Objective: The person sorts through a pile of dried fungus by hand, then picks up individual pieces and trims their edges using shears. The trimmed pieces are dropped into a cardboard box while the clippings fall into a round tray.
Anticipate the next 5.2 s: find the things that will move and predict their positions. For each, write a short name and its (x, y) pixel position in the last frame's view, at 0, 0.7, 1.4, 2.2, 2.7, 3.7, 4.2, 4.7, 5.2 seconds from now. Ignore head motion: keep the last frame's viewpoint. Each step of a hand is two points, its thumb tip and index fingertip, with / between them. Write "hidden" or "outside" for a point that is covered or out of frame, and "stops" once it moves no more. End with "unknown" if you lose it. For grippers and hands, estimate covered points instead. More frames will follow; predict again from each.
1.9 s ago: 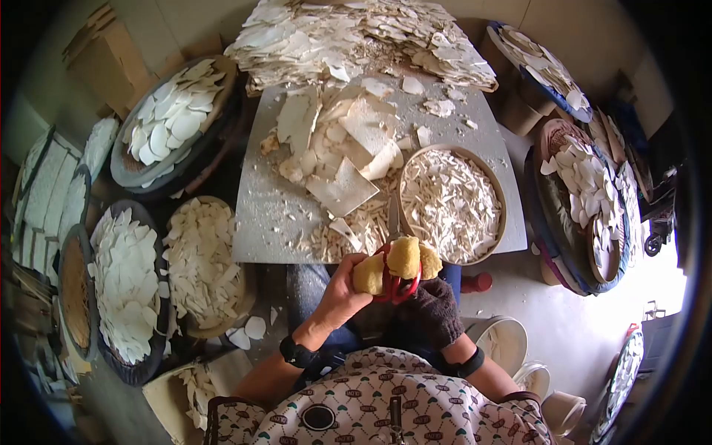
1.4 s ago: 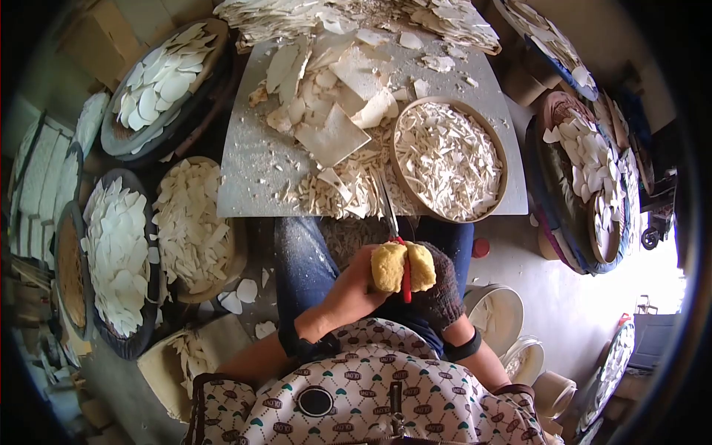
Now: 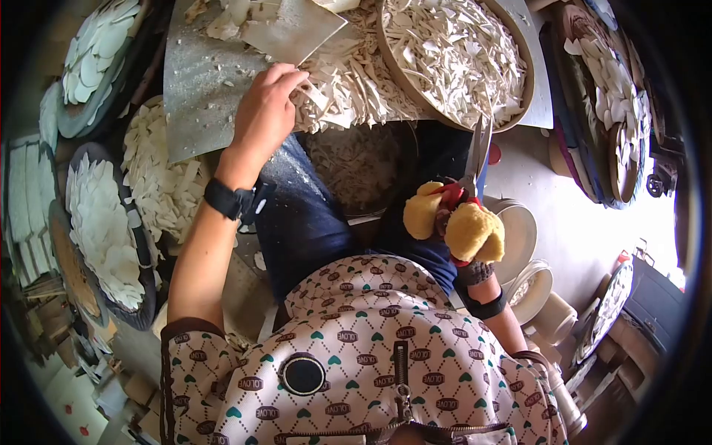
red shears with yellow padded handles: (463, 198) (382, 197) (351, 176) (342, 191) (350, 199) (362, 209) (348, 185) (327, 157) (332, 162)
small narrow white fungus piece: (310, 90) (300, 94) (304, 122) (299, 140) (294, 155) hidden hidden hidden hidden
large squarish fungus sheet: (295, 29) (295, 29) (295, 29) (295, 29) (295, 29) (300, 34) (284, 40) (314, 74) (319, 73)
small rounded white fungus offcut: hidden hidden hidden hidden hidden hidden hidden (281, 109) (291, 124)
left hand: (286, 91)/(302, 74) (293, 119)/(293, 106) (300, 124)/(291, 113) (293, 145)/(286, 127) (283, 156)/(284, 148) (249, 44)/(238, 30) (249, 78)/(241, 69) (281, 112)/(277, 92) (285, 121)/(281, 102)
right hand: (473, 210)/(454, 198) (395, 184)/(383, 194) (352, 187)/(344, 178) (349, 198)/(335, 189) (350, 216)/(337, 211) (360, 230)/(355, 216) (357, 179)/(342, 186) (339, 162)/(320, 156) (339, 166)/(323, 160)

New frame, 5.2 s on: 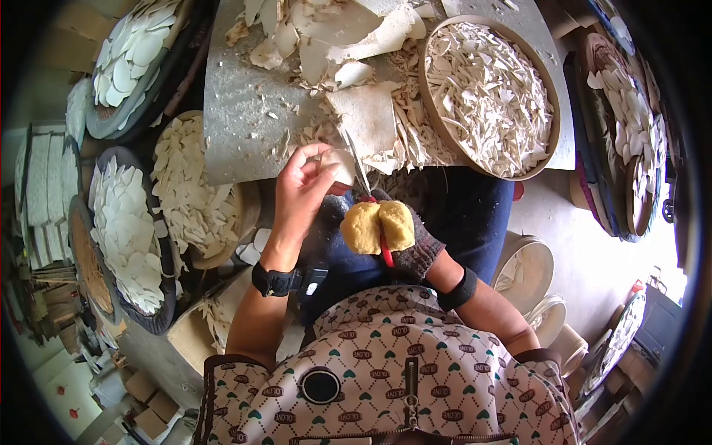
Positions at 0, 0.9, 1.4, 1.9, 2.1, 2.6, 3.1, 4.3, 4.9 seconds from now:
red shears with yellow padded handles: (373, 205) (377, 212) (369, 228) (380, 282) (386, 285) (386, 241) (356, 263) (376, 213) (383, 223)
large squarish fungus sheet: (363, 118) (363, 118) (363, 118) (365, 120) (354, 110) (231, 282) (345, 178) hidden hidden
small rounded white fungus offcut: (338, 168) (343, 162) (275, 167) hidden hidden hidden hidden hidden hidden
large ragged white fungus slice: outside outside outside outside outside outside outside outside (205, 56)
left hand: (334, 165)/(329, 145) (337, 162)/(336, 148) (263, 166)/(264, 155) (344, 119)/(332, 129) (330, 115)/(323, 114) (232, 291)/(227, 287) (199, 291)/(201, 282) (287, 1)/outside (190, 77)/(191, 66)
right hand: (379, 209)/(364, 203) (369, 241)/(363, 227) (369, 262)/(364, 243) (378, 297)/(372, 283) (380, 299)/(375, 286) (394, 246)/(382, 250) (360, 278)/(351, 271) (377, 203)/(366, 207) (383, 210)/(379, 217)

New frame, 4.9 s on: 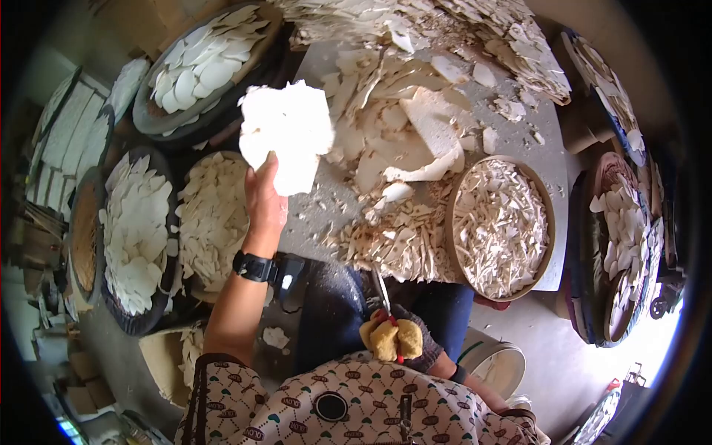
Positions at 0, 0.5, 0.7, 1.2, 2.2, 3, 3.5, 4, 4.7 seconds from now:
red shears with yellow padded handles: (389, 318) (390, 328) (393, 328) (389, 336) (393, 341) (393, 341) (387, 337) (390, 318) (392, 323)
large ragged white fungus slice: (286, 133) (312, 206) (309, 208) (214, 262) hidden hidden hidden hidden hidden
oval white fungus slice: hidden hidden hidden (310, 212) (313, 224) (243, 280) hidden hidden hidden
left hand: (276, 157)/(276, 143) (294, 235)/(296, 219) (294, 246)/(289, 231) (227, 301)/(217, 289) (295, 214)/(303, 201) (232, 304)/(222, 291) (250, 232)/(251, 219) (357, 96)/(354, 72) (321, 192)/(316, 173)
right hand: (392, 309)/(387, 313) (388, 330)/(382, 324) (392, 322)/(384, 322) (389, 332)/(380, 331) (389, 347)/(383, 341) (391, 350)/(387, 343) (387, 342)/(380, 339) (390, 329)/(384, 321) (391, 334)/(386, 326)

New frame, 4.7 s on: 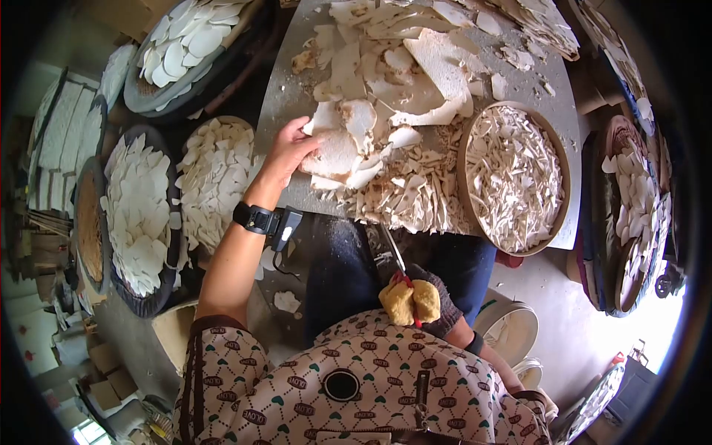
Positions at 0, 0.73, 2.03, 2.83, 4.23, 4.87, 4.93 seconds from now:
red shears with yellow padded handles: (405, 279) (406, 286) (402, 309) (416, 294) (392, 289) (413, 264) (411, 260)
small roundish beige fungus piece: (332, 154) (196, 266) hidden hidden hidden hidden hidden
ragged brown-edged fungus piece: (357, 122) (356, 127) (191, 273) hidden hidden hidden hidden
thin pale fungus fragment: (326, 119) (327, 135) (327, 135) (337, 130) hidden hidden hidden
broad rounded white fungus slice: (328, 180) (332, 157) stops
left hand: (322, 140)/(315, 122) (211, 274)/(207, 272) (208, 284)/(204, 274) (320, 132)/(301, 121) (266, 210)/(261, 197) (328, 189)/(331, 173) (336, 194)/(339, 175)
right hand: (404, 292)/(398, 282) (406, 297)/(399, 288) (397, 328)/(400, 308) (416, 301)/(411, 297) (394, 300)/(385, 290) (411, 274)/(405, 267) (413, 265)/(403, 264)

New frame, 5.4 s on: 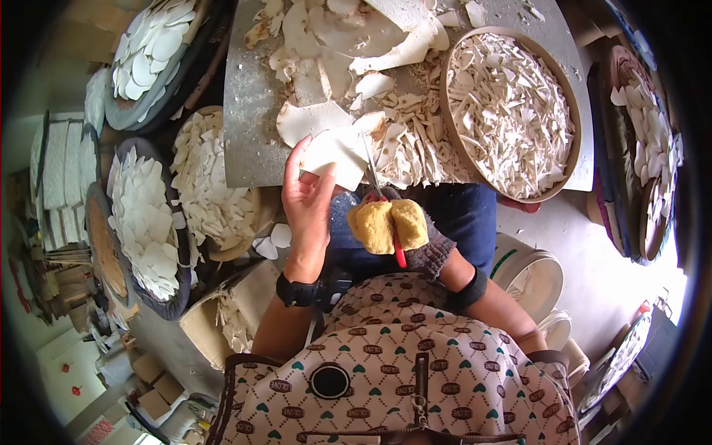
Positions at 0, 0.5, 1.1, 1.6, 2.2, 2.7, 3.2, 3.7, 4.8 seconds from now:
red shears with yellow padded handles: (383, 202) (385, 197) (384, 203) (383, 205) (389, 200) (383, 202) (372, 222) (368, 237) (367, 254)
angular white fungus slice: (337, 156) (343, 146) (340, 157) (343, 163) (345, 165) (338, 167) (316, 186) hidden hidden
left hand: (332, 167)/(308, 139) (336, 150)/(322, 127) (337, 160)/(323, 139) (338, 162)/(335, 141) (338, 167)/(325, 139) (329, 164)/(320, 141) (304, 177)/(307, 157) (279, 109)/(273, 109) (250, 146)/(249, 135)
right hand: (375, 218)/(364, 208) (379, 221)/(371, 206) (380, 225)/(370, 212) (370, 238)/(367, 216) (377, 232)/(370, 212) (388, 215)/(370, 209) (370, 247)/(364, 234) (371, 262)/(363, 246) (375, 276)/(365, 262)

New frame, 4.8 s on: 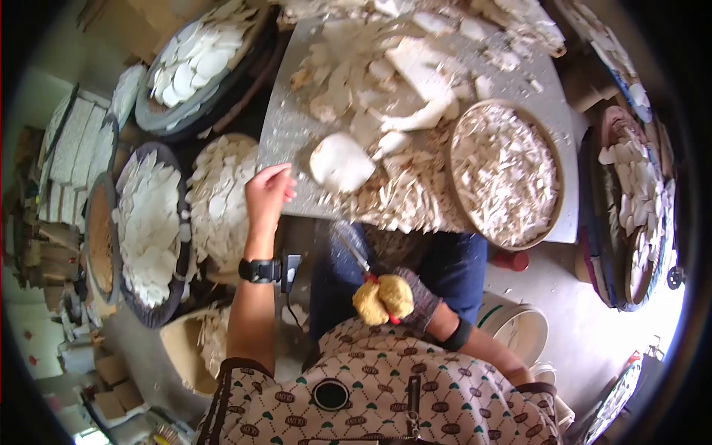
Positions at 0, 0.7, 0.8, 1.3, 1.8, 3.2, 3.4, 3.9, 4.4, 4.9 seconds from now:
red shears with yellow padded handles: (373, 279) (406, 251) (405, 245) (402, 239) (409, 249) (405, 248) (405, 246) (407, 246) (409, 243) (411, 239)
broad rounded white fungus slice: (342, 162) (326, 177) (328, 183) (361, 207) (370, 200) (366, 201) (367, 208) (365, 215) (370, 215) (367, 202)
left hand: (288, 172)/(286, 163) (306, 197)/(289, 170) (313, 206)/(290, 179) (345, 230)/(323, 203) (365, 213)/(343, 184) (362, 210)/(346, 182) (362, 216)/(351, 188) (362, 219)/(353, 188) (362, 217)/(354, 176) (354, 208)/(339, 179)
right hand: (378, 299)/(370, 286) (409, 251)/(397, 252) (414, 255)/(401, 250) (407, 243)/(395, 237) (398, 268)/(397, 254) (406, 262)/(397, 252) (396, 270)/(393, 255) (393, 275)/(393, 255) (413, 249)/(401, 243) (406, 256)/(395, 247)

